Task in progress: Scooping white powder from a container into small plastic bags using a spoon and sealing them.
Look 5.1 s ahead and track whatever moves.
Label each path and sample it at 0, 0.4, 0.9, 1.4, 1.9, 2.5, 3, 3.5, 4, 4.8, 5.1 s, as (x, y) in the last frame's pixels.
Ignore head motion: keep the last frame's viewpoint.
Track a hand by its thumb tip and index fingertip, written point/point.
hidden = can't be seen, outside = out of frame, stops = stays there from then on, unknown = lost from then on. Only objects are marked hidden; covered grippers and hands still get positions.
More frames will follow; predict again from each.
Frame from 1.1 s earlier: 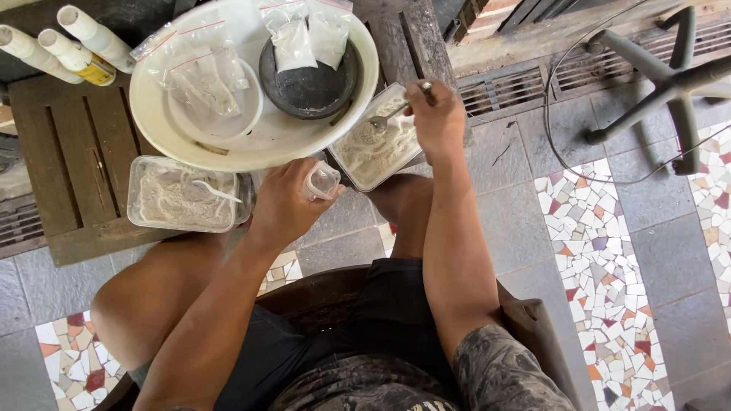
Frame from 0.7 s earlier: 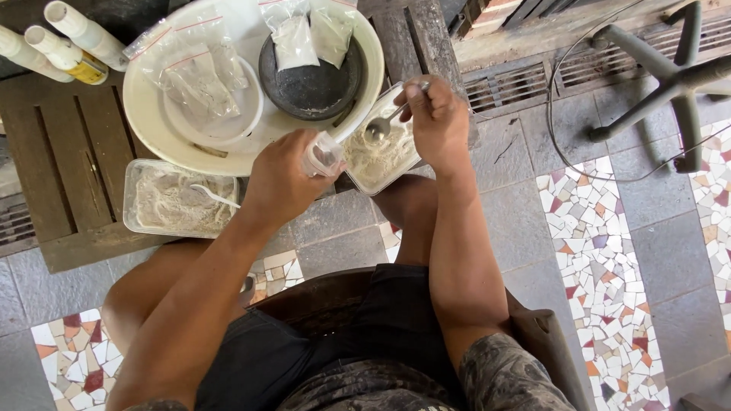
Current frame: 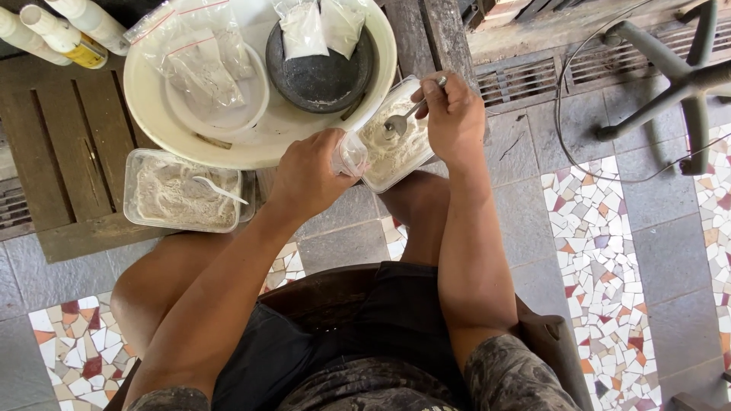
metal spoon: (415, 107) (416, 111) (456, 96) (431, 106) (403, 119) (431, 116) (415, 111) (429, 108) (432, 112) (441, 105) (457, 98)
small clear plastic bag: (349, 156) (352, 155) (359, 150) (363, 147) (359, 146) stops
left hand: (360, 171)/(342, 146) (360, 172)/(344, 143) (369, 169)/(348, 142) (372, 167)/(351, 133) (378, 158)/(355, 129) (376, 160)/(350, 130) (375, 160)/(348, 126) stops
right hand: (431, 85)/(420, 95) (431, 83)/(423, 95) (494, 63)/(478, 68) (466, 69)/(452, 82) (423, 100)/(414, 108) (449, 86)/(444, 104) (426, 89)/(417, 102) (447, 84)/(441, 100) (448, 85)/(439, 100) (457, 79)/(449, 97) (489, 68)/(476, 86)

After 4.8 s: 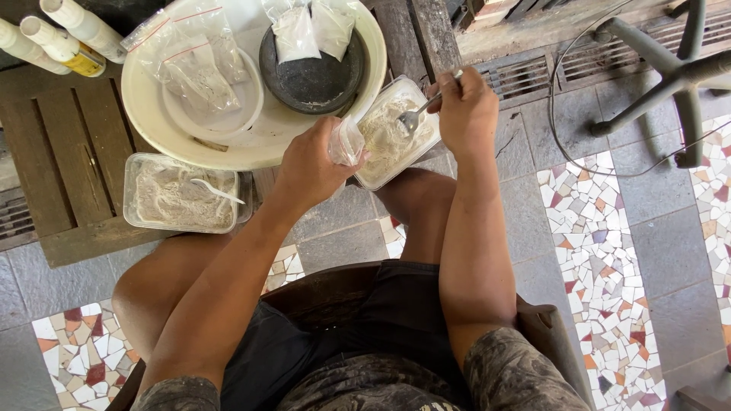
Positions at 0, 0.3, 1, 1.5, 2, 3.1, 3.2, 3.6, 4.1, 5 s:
metal spoon: (431, 102) (445, 93) (418, 100) (389, 116) (430, 93) (388, 121) (388, 121) (385, 124) (414, 106) (409, 104)
small clear plastic bag: (347, 143) (347, 142) (353, 142) (346, 141) (334, 132) (333, 132) (333, 133) (333, 135) (334, 134) (349, 140)
left hand: (366, 159)/(340, 124) (367, 157)/(340, 122) (371, 157)/(343, 123) (367, 151)/(344, 128) (359, 143)/(333, 128) (357, 145)/(332, 128) (357, 145)/(331, 125) (358, 146)/(332, 126) (357, 146)/(334, 125) (366, 159)/(341, 120)
right hand: (445, 76)/(438, 94) (475, 63)/(463, 81) (449, 64)/(435, 78) (408, 99)/(398, 109) (467, 64)/(452, 75) (401, 97)/(392, 108) (401, 101)/(391, 106) (397, 100)/(389, 104) (439, 76)/(426, 77) (438, 74)/(428, 74)

